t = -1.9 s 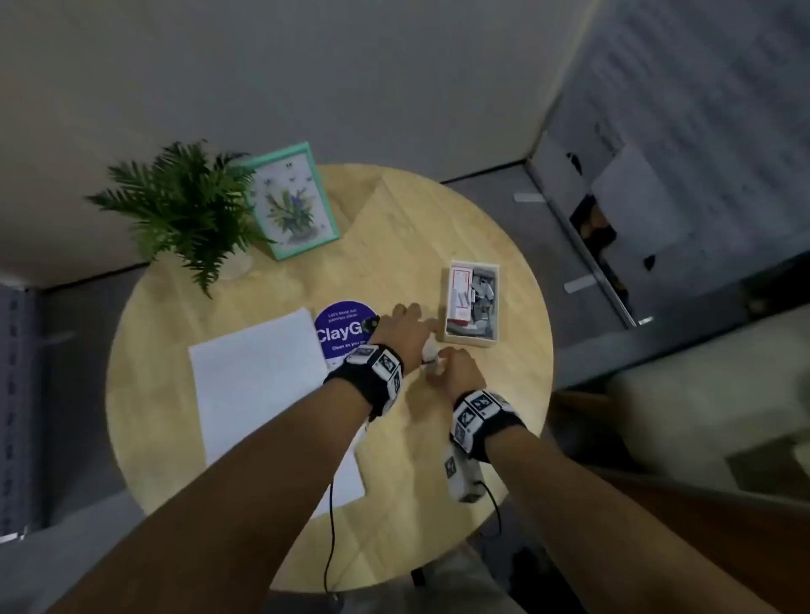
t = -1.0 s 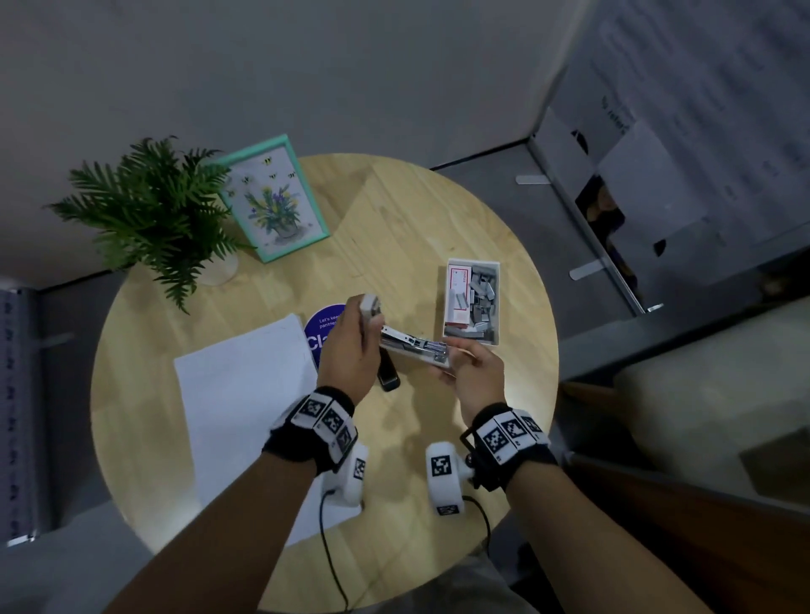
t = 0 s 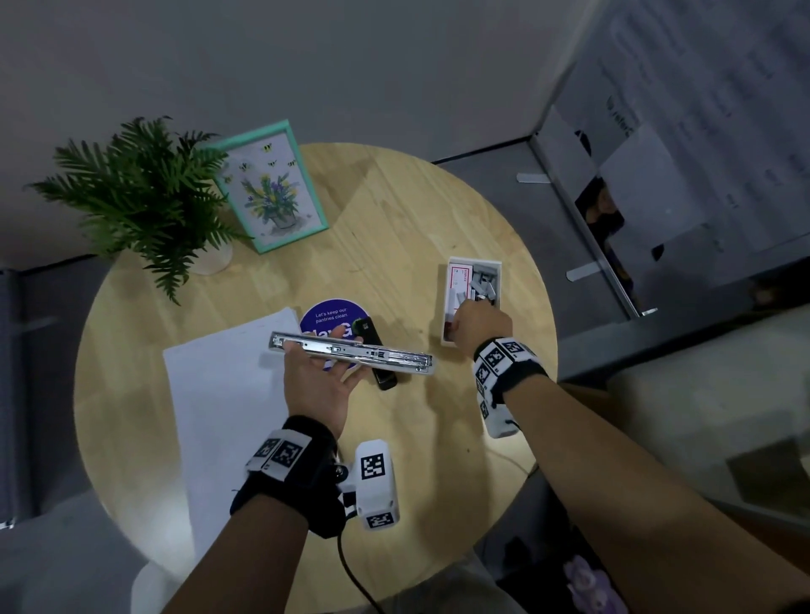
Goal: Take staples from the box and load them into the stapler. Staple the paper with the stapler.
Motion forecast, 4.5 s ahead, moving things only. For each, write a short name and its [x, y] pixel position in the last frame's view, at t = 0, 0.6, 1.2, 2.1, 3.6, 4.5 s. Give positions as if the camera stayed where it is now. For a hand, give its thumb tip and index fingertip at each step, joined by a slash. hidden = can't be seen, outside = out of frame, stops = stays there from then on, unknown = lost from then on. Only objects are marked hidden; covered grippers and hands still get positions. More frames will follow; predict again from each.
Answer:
white stapler: [353, 353] [359, 343] [335, 338] [320, 342] [368, 380] [319, 425]
stack of white paper: [238, 415] [238, 415] [238, 415] [238, 415] [238, 415] [265, 439]
small strip of staples: hidden [491, 303] [406, 333] [377, 337] hidden hidden
left hand: [304, 338]/[326, 327] [306, 328]/[335, 319] [274, 329]/[317, 317] [255, 339]/[292, 321] [370, 388]/[375, 357] [258, 338]/[252, 313]
right hand: [458, 326]/[462, 322] [493, 309]/[486, 310] [406, 341]/[401, 329] [379, 338]/[379, 324] [365, 350]/[346, 373] [295, 416]/[316, 416]

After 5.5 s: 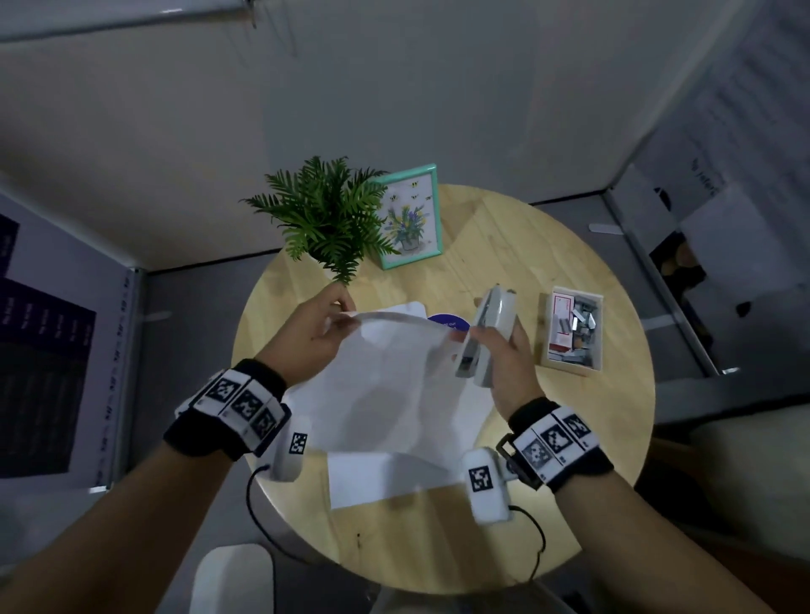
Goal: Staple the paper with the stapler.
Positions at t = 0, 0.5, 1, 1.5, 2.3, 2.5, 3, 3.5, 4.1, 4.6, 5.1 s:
white stapler: [487, 332] [538, 298] [516, 271] [502, 271] [503, 290] [522, 289] [539, 386] [523, 410] [527, 399] [541, 385] [547, 352]
stack of white paper: [392, 390] [454, 404] [526, 424] [538, 429] [497, 459] [487, 461] [415, 415] [437, 350] [468, 370] [494, 353] [401, 372]
left hand: [356, 321]/[349, 322] [400, 363]/[387, 373] [431, 377]/[420, 374] [446, 379]/[428, 380] [440, 394]/[440, 395] [414, 403]/[421, 384] [351, 428]/[372, 416] [363, 433]/[382, 426] [376, 429]/[405, 421] [382, 415]/[428, 399] [338, 351]/[337, 333]
right hand: [467, 328]/[473, 307] [520, 279]/[519, 276] [482, 243]/[510, 239] [476, 226]/[480, 249] [480, 247]/[491, 276] [514, 255]/[521, 259] [486, 369]/[486, 365] [450, 404]/[472, 370] [474, 381]/[493, 368] [487, 373]/[518, 353] [533, 347]/[552, 327]

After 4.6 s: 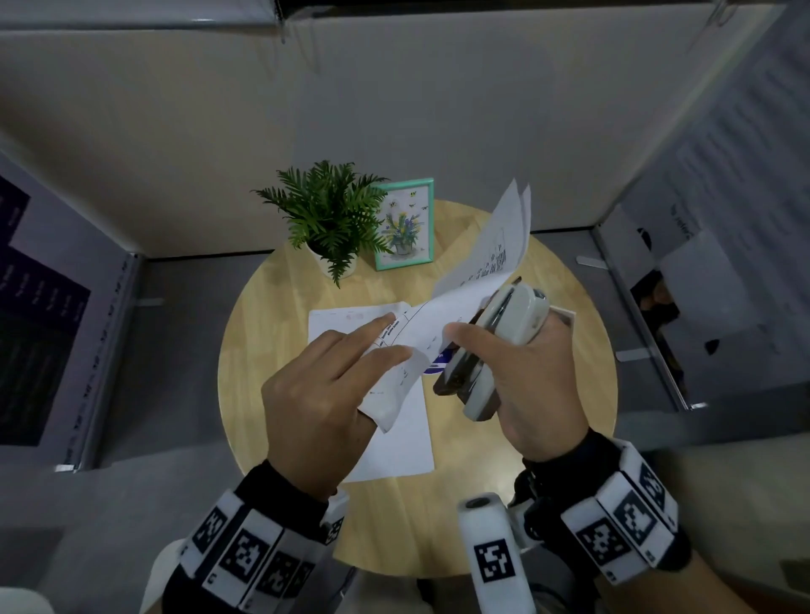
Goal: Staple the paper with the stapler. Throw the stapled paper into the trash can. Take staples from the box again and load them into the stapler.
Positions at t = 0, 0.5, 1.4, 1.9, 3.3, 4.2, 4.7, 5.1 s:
white stapler: [495, 347] [518, 355] [487, 358] stops
stack of white paper: [453, 301] [380, 345] [362, 343] [226, 178] [185, 448] hidden hidden hidden
left hand: [359, 358]/[400, 352] [327, 321]/[328, 305] [288, 327]/[307, 310] [73, 400]/[94, 400] [154, 478]/[163, 462] [188, 441]/[192, 426] [300, 340]/[315, 332] [464, 373]/[474, 358]
right hand: [450, 330]/[478, 319] [505, 348]/[525, 333] [448, 324]/[429, 282] [278, 294]/[274, 285] [282, 415]/[315, 375] [281, 412]/[312, 371] [356, 385]/[368, 356] [481, 393]/[477, 395]

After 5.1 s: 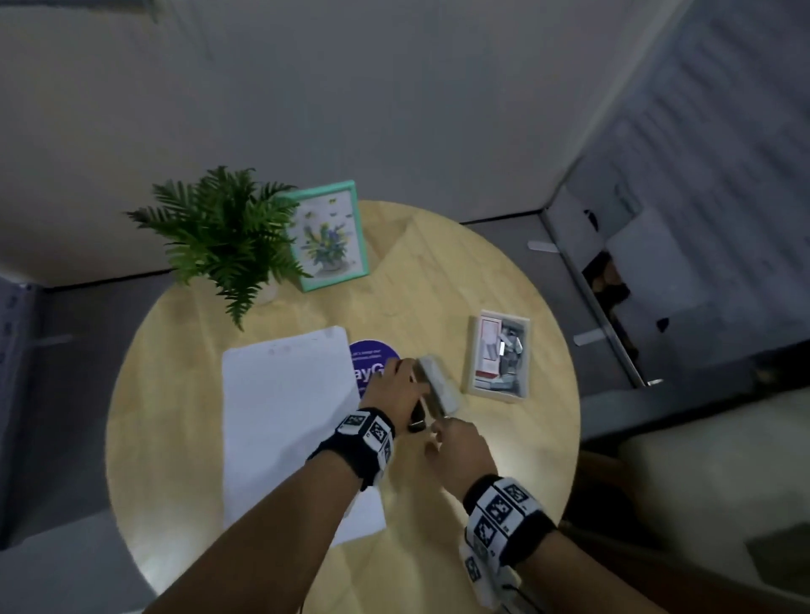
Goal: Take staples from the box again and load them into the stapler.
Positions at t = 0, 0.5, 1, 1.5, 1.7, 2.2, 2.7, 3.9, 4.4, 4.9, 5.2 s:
black stapler: [415, 408] [407, 391] [426, 386] [414, 402] [414, 405] [385, 413] [390, 410] [393, 376] [394, 375] [398, 384] [399, 388]
small strip of staples: hidden hidden hidden hidden hidden hidden hidden [495, 340] [484, 351] [497, 363] [474, 379]
left hand: [412, 408]/[422, 388] [390, 386]/[399, 376] [393, 390]/[393, 378] [405, 385]/[364, 353] [434, 403]/[428, 373] [407, 407]/[396, 380] [410, 405]/[398, 378] [411, 369]/[395, 345] [411, 370]/[396, 341] [416, 381]/[400, 352] [420, 386]/[406, 357]
right hand: [432, 435]/[427, 437] [439, 400]/[439, 383] [484, 383]/[465, 385] [490, 424]/[483, 419] [494, 411]/[479, 409] [501, 373]/[504, 382] [500, 377]/[495, 378] [503, 347]/[502, 341] [494, 349]/[489, 342] [508, 361]/[502, 357] [485, 383]/[481, 381]

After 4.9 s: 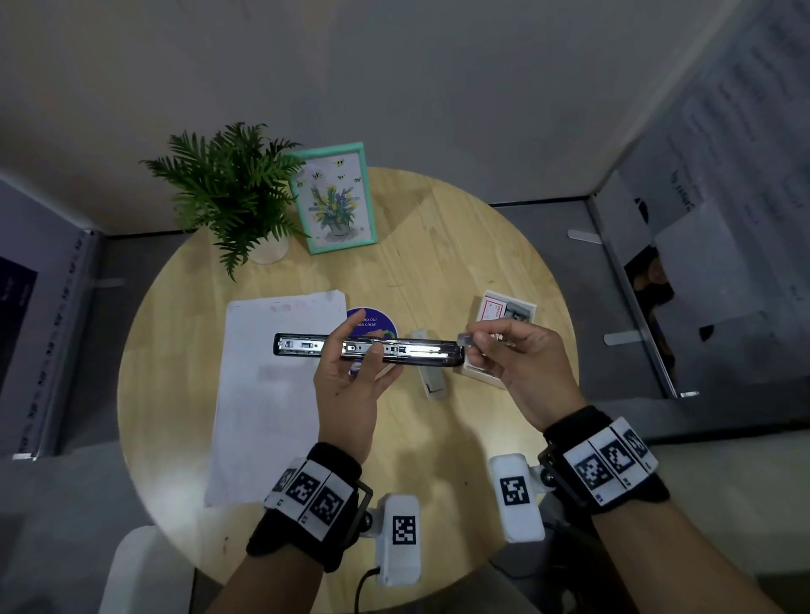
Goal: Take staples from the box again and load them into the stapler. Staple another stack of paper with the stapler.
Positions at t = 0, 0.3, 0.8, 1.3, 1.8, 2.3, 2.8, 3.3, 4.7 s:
black stapler: [370, 349] [369, 354] [365, 359] [362, 356] [358, 351] [390, 352] [407, 368] [354, 394] [347, 324]
stack of white paper: [276, 395] [276, 395] [276, 395] [276, 395] [276, 395] [276, 395] [276, 395] [276, 395] [262, 421]
small strip of staples: [464, 338] [437, 351] [423, 358] [415, 354] hidden hidden hidden hidden hidden
left hand: [379, 346]/[367, 315] [382, 352]/[370, 320] [380, 355]/[367, 322] [372, 352]/[359, 319] [368, 349]/[357, 316] [366, 360]/[395, 329] [382, 378]/[399, 382] [307, 359]/[320, 331] [260, 355]/[273, 354]
right hand: [476, 337]/[471, 332] [449, 356]/[444, 354] [435, 360]/[430, 357] [428, 362]/[417, 347] [441, 349]/[457, 325] [431, 361]/[426, 347] [450, 335]/[421, 364] [340, 426]/[345, 417] [357, 302]/[345, 306]

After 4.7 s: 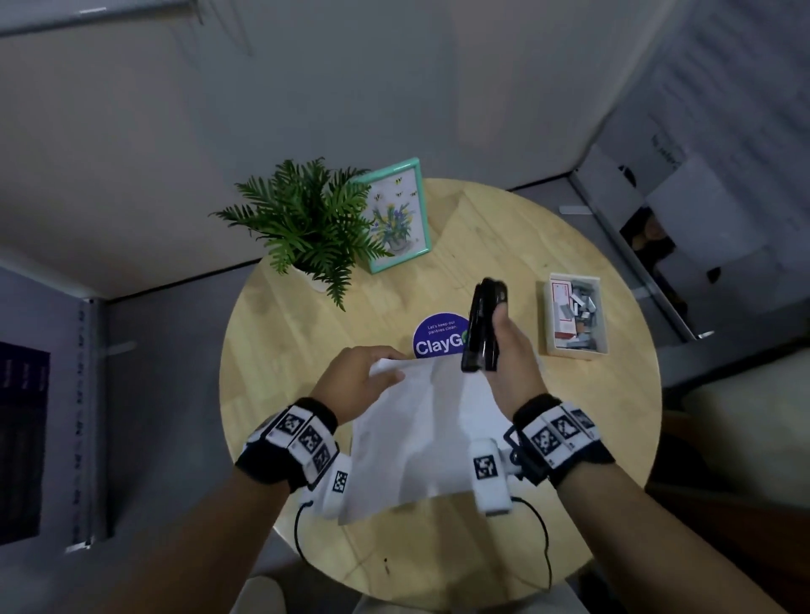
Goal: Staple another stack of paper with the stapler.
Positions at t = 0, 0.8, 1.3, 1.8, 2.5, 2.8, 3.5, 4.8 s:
black stapler: [483, 325] [495, 302] [504, 279] [504, 269] [504, 334] [506, 341] [507, 352] [499, 386]
stack of white paper: [424, 433] [469, 421] [467, 425] [432, 416] [478, 279] [488, 279] [494, 289] [385, 363]
left hand: [400, 373]/[408, 370] [425, 377]/[421, 387] [454, 378]/[435, 395] [445, 362]/[437, 369] [405, 355]/[421, 350] [403, 368]/[428, 356] [406, 375]/[430, 363] [269, 369]/[278, 381]
right hand: [497, 303]/[470, 310] [463, 251]/[466, 245] [482, 226]/[479, 242] [481, 216]/[482, 226] [450, 309]/[485, 305] [450, 337]/[490, 317] [453, 342]/[483, 313] [477, 341]/[482, 304]

